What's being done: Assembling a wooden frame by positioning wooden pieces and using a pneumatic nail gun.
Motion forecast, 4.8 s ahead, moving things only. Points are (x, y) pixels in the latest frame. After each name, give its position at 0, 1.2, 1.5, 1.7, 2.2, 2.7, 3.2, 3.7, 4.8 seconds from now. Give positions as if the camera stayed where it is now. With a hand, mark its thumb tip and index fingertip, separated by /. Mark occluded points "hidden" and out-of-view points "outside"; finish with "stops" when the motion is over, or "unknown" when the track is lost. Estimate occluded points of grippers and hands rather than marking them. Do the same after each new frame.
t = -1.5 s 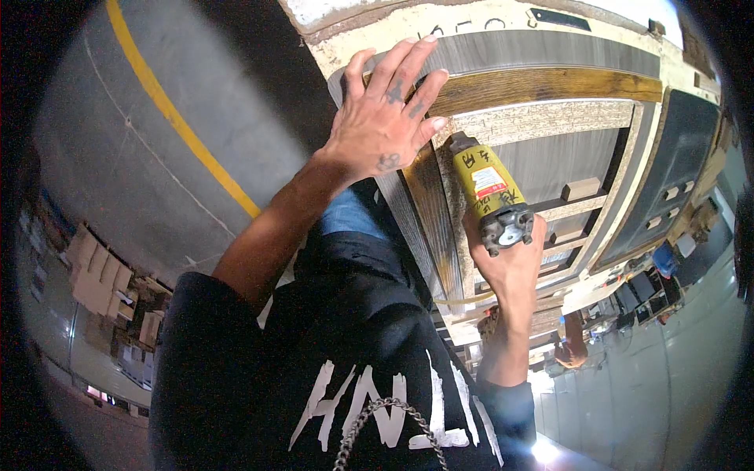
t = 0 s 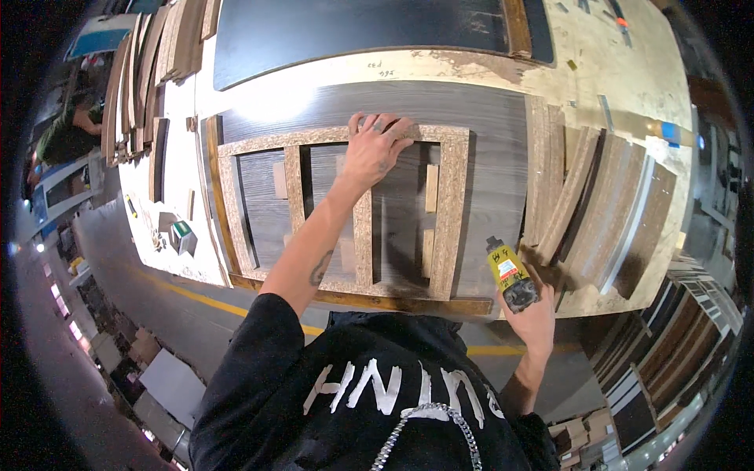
yellow pneumatic nail gun: (510, 273) (515, 217) (501, 234) (504, 236) (502, 234) (523, 217) (523, 211) (510, 262) (499, 285)
gray wood-grain jig board with brown guide rails: (375, 198) (353, 198) (353, 197) (352, 199) (342, 199) (322, 218) (344, 194) (336, 205) (334, 201)
left hand: (408, 139)/(408, 121) (340, 113)/(335, 84) (343, 108)/(336, 82) (335, 112)/(330, 85) (330, 110)/(324, 86) (324, 90)/(313, 73) (347, 77)/(323, 66) (340, 82)/(319, 70) (318, 101)/(306, 85)
right hand: (500, 297)/(527, 268) (500, 229)/(520, 224) (489, 254)/(507, 249) (487, 257)/(510, 251) (494, 252)/(507, 241) (519, 235)/(528, 216) (513, 231)/(515, 228) (502, 281)/(505, 275) (490, 300)/(501, 287)

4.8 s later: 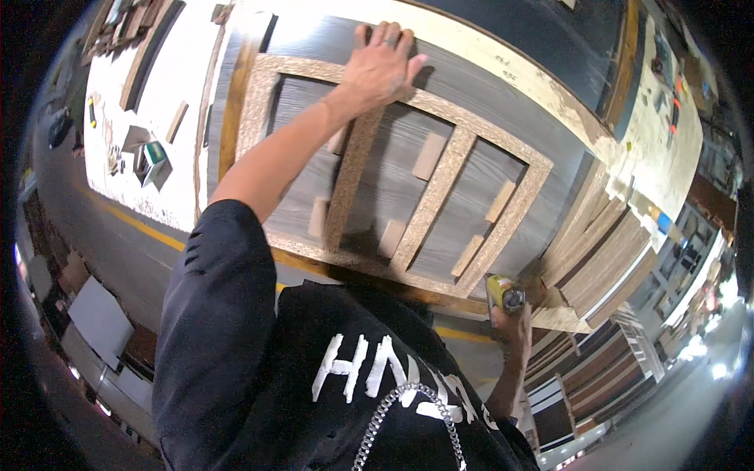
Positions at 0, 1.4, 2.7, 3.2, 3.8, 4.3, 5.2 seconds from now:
yellow pneumatic nail gun: (505, 294) (499, 282) (521, 279) (526, 271) (534, 282) (524, 293) (533, 290)
left hand: (421, 59)/(408, 31) (474, 142)/(481, 119) (479, 147)/(484, 113) (486, 135)/(492, 104) (474, 138)/(477, 112) (476, 146)/(482, 112) (481, 153)/(481, 114)
right hand: (497, 306)/(504, 295) (484, 295)/(487, 293) (508, 294)/(521, 275) (514, 290)/(519, 281) (518, 298)/(521, 291) (510, 305)/(508, 306) (520, 299)/(520, 296)

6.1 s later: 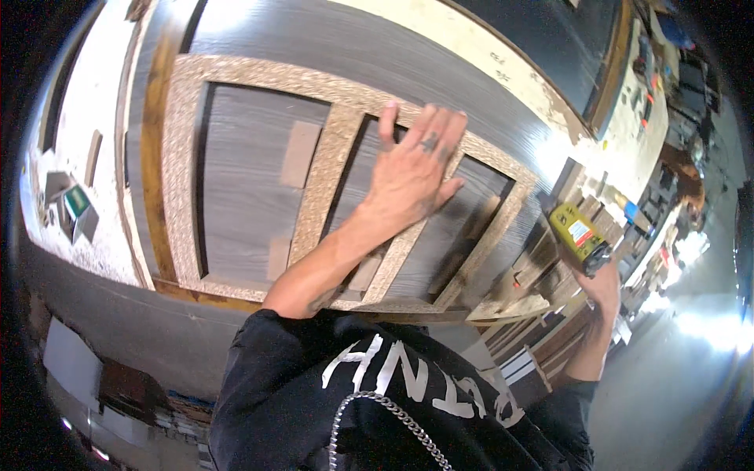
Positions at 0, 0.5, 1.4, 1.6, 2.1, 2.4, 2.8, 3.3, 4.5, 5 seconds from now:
yellow pneumatic nail gun: (577, 234) (546, 197) (506, 189) (507, 188) (502, 185) (495, 184) (496, 187) (499, 178) (494, 162) (509, 162)
left hand: (462, 179)/(460, 118) (454, 175)/(450, 119) (445, 182)/(449, 120) (446, 187)/(455, 121) (446, 179)/(451, 123) (444, 185)/(453, 119) (448, 184)/(452, 122) (451, 182)/(450, 119) (336, 108)/(315, 63) (283, 56)/(264, 41)
right hand: (559, 260)/(574, 239) (547, 224)/(550, 191) (518, 206)/(514, 179) (515, 205)/(513, 183) (510, 198)/(507, 170) (506, 208)/(507, 170) (506, 212)/(504, 169) (501, 204)/(503, 177) (498, 189)/(499, 173) (506, 188)/(513, 164)

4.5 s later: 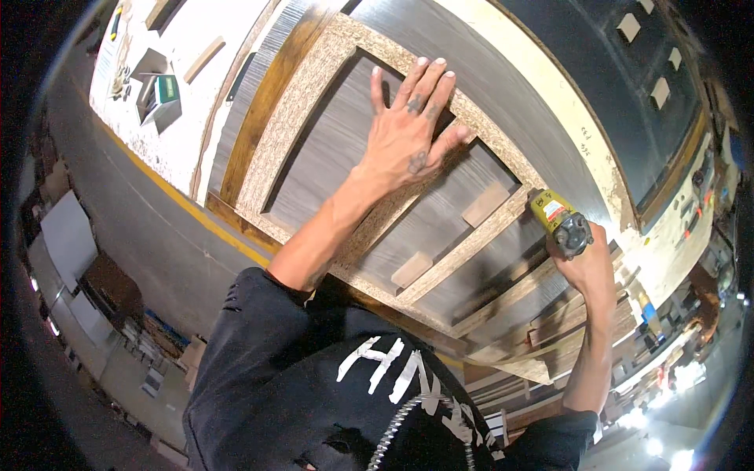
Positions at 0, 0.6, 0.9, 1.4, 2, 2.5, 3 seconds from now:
yellow pneumatic nail gun: (558, 219) (569, 225) (576, 219) (588, 232) (594, 221) (593, 214) (587, 225)
left hand: (457, 121)/(455, 77) (434, 59)/(419, 39) outside/(268, 2) (350, 1)/(334, 7) (384, 2)/outside outside (303, 56)/(271, 37)
right hand: (554, 242)/(559, 230) (559, 246)/(571, 228) (563, 245)/(584, 224) (571, 258)/(600, 234) (582, 243)/(597, 220) (577, 236)/(594, 214) (574, 245)/(584, 231)

